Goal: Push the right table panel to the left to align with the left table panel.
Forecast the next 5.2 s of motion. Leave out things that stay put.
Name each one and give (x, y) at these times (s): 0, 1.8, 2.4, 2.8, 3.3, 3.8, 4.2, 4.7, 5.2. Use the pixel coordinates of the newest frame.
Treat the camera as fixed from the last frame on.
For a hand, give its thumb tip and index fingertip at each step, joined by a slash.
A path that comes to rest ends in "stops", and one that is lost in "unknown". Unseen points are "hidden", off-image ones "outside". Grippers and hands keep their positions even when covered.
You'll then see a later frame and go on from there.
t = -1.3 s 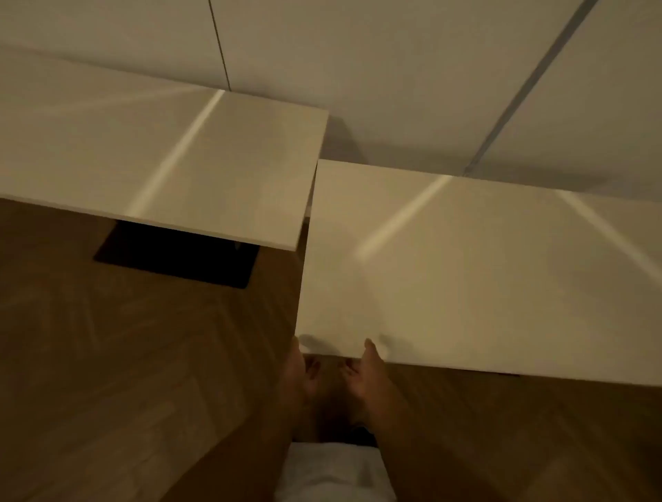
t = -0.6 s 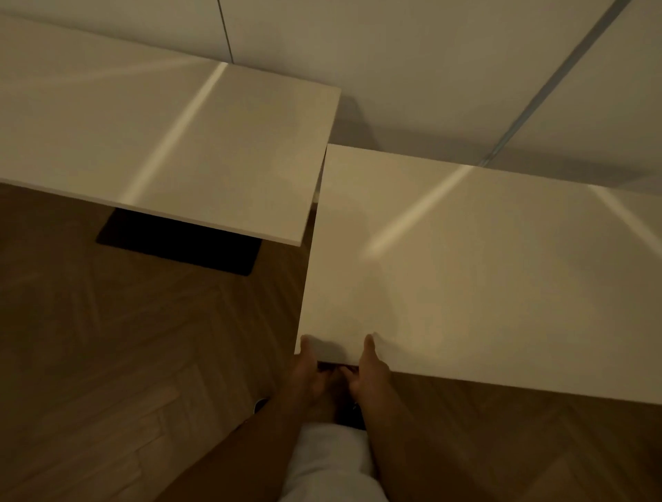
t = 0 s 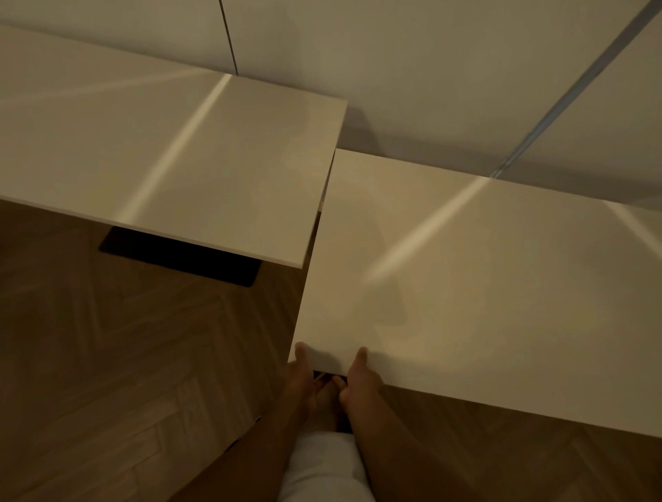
white rectangular table panel: (533, 292) (569, 286) (569, 286) (569, 286) (569, 286) (559, 285) (548, 287) (532, 282) (520, 274)
left hand: (304, 346)/(316, 357) (366, 383)/(362, 359) outside/(542, 425) (589, 465)/(581, 409) (606, 435)/(583, 380) (609, 422)/(597, 374) (600, 415)/(584, 372) (591, 413)/(598, 365) (600, 389)/(605, 348)
right hand: (361, 346)/(353, 363) (414, 414)/(439, 403) (582, 501)/(625, 472) (607, 474)/(640, 444) (598, 430)/(626, 393) (602, 412)/(615, 367) (599, 412)/(613, 365) (582, 420)/(596, 371) (605, 388)/(608, 350)

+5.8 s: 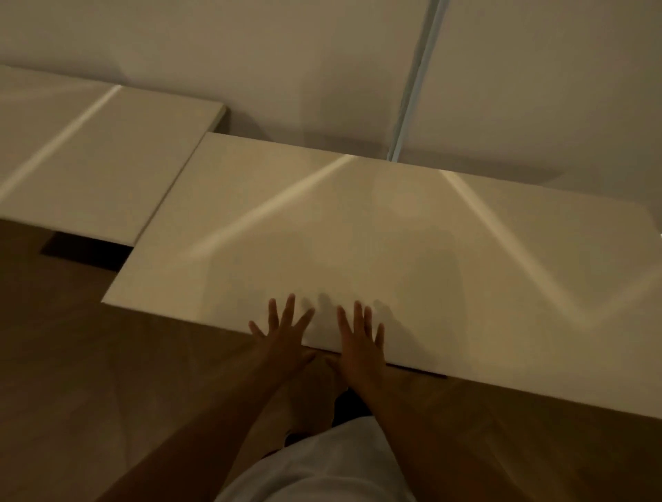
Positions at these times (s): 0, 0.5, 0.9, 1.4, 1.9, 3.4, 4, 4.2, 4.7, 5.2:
white rectangular table panel: (405, 259) (405, 259) (405, 259) (390, 259) (383, 253) (395, 240) (395, 240) (395, 240) (410, 249) (399, 255)
left hand: (321, 353)/(307, 303) (250, 341)/(247, 295) (203, 334)/(203, 288) (189, 320)/(192, 278) (192, 312)/(193, 265) (343, 338)/(357, 297) (428, 355)/(443, 312) (457, 357)/(469, 309) (548, 383)/(517, 336) (541, 380)/(519, 331)
right hand: (323, 349)/(343, 305) (258, 336)/(272, 290) (214, 327)/(235, 279) (189, 318)/(208, 274) (184, 323)/(214, 277) (348, 350)/(384, 312) (431, 357)/(465, 311) (453, 359)/(486, 314) (510, 384)/(525, 328) (518, 380)/(523, 333)

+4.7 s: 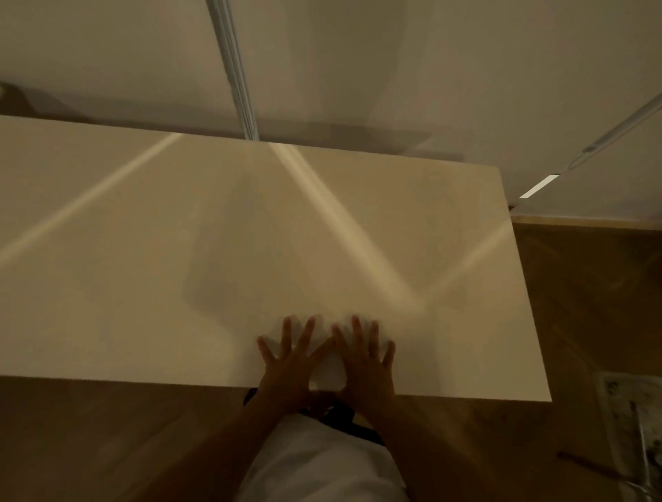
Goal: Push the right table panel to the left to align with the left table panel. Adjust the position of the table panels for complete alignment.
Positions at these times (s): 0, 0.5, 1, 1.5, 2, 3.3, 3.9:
white rectangular table panel: (236, 248) (234, 254) (236, 248) (241, 245) (261, 242) (261, 242) (175, 243)
left hand: (342, 392)/(331, 338) (349, 384)/(336, 330) (358, 370)/(346, 313) (352, 372)/(335, 308) (132, 401)/(104, 339) outside outside
right hand: (320, 392)/(341, 327) (323, 390)/(344, 330) (333, 379)/(351, 317) (323, 369)/(343, 310) (141, 392)/(150, 328) outside outside

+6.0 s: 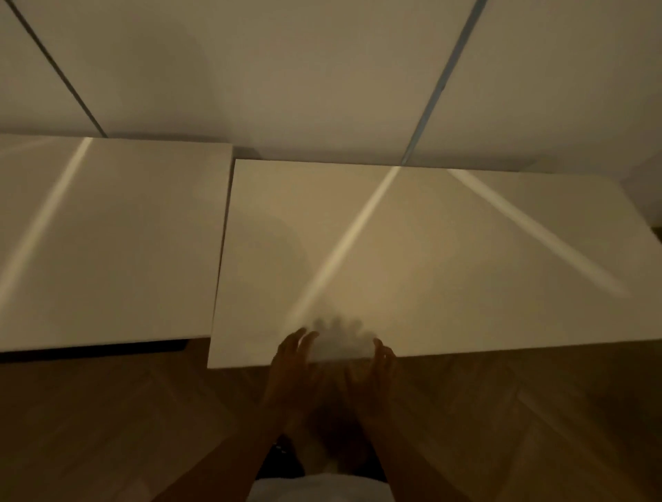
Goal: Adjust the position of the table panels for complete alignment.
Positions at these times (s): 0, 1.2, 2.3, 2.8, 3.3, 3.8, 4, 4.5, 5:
white rectangular table panel: (447, 248) (447, 248) (447, 254) (449, 254) (437, 243) (430, 239) (437, 241) stops
left hand: (330, 360)/(314, 332) (512, 357)/(503, 312) (530, 332)/(525, 307) (528, 331)/(528, 303) (527, 319)/(520, 288) (538, 319)/(520, 288) (516, 321)/(504, 284) (360, 379)/(333, 334) (310, 377)/(288, 336)
right hand: (348, 364)/(374, 339) (518, 350)/(545, 309) (528, 347)/(524, 310) (528, 349)/(520, 313) (533, 320)/(526, 286) (534, 326)/(528, 281) (517, 328)/(519, 282) (388, 367)/(380, 317) (317, 369)/(304, 321)

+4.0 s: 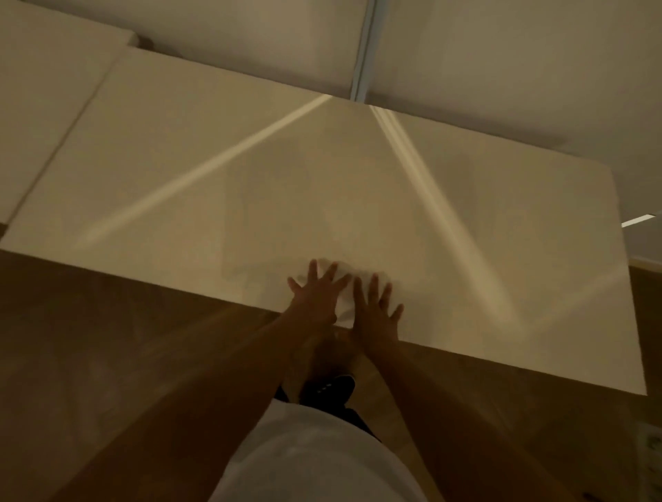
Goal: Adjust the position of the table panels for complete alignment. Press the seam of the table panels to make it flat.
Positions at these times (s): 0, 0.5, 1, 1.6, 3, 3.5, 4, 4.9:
white rectangular table panel: (343, 202) (343, 202) (343, 202) (333, 216) (312, 208) (306, 204) stops
left hand: (337, 316)/(349, 272) (108, 311)/(90, 257) (62, 292)/(49, 243) (73, 265)/(64, 213) (71, 253)/(75, 203) (52, 201)/(63, 184) (69, 138)/(83, 142) (123, 45)/(132, 35)
right hand: (336, 325)/(362, 275) (141, 310)/(156, 257) (65, 286)/(69, 234) (65, 262)/(71, 207) (23, 238)/(76, 189) (60, 205)/(88, 187) (80, 140)/(103, 137) (139, 52)/(150, 47)

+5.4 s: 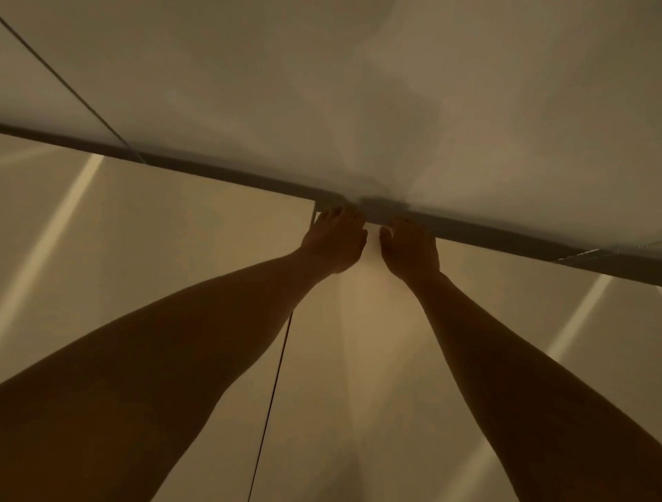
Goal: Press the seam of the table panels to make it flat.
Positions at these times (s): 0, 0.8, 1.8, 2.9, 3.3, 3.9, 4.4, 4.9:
white rectangular table panel: (574, 414) (577, 410) (579, 418) (536, 357) (536, 357) (536, 357) (536, 357) outside
left hand: (365, 230)/(360, 216) (372, 221)/(371, 227) (362, 225)/(363, 207) outside outside outside outside outside
right hand: (384, 227)/(391, 229) (395, 225)/(395, 232) (387, 226)/(390, 230) outside outside outside outside outside

